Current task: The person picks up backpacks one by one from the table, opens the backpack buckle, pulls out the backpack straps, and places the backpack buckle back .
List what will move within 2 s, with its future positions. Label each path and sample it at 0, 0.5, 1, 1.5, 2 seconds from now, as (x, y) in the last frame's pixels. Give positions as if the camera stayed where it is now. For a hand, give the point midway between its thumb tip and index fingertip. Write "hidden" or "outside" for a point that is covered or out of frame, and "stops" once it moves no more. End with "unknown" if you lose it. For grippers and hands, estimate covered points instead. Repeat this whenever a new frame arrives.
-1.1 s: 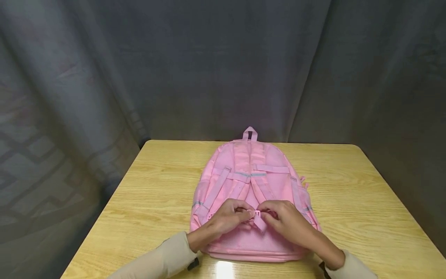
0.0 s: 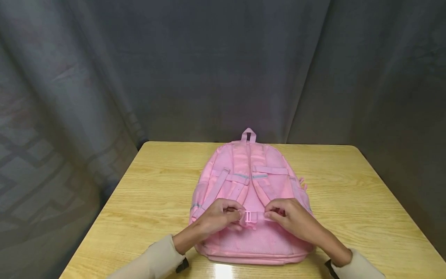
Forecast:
pink backpack chest strap with buckle: (252, 217) (251, 215) (250, 212) (250, 208) hidden

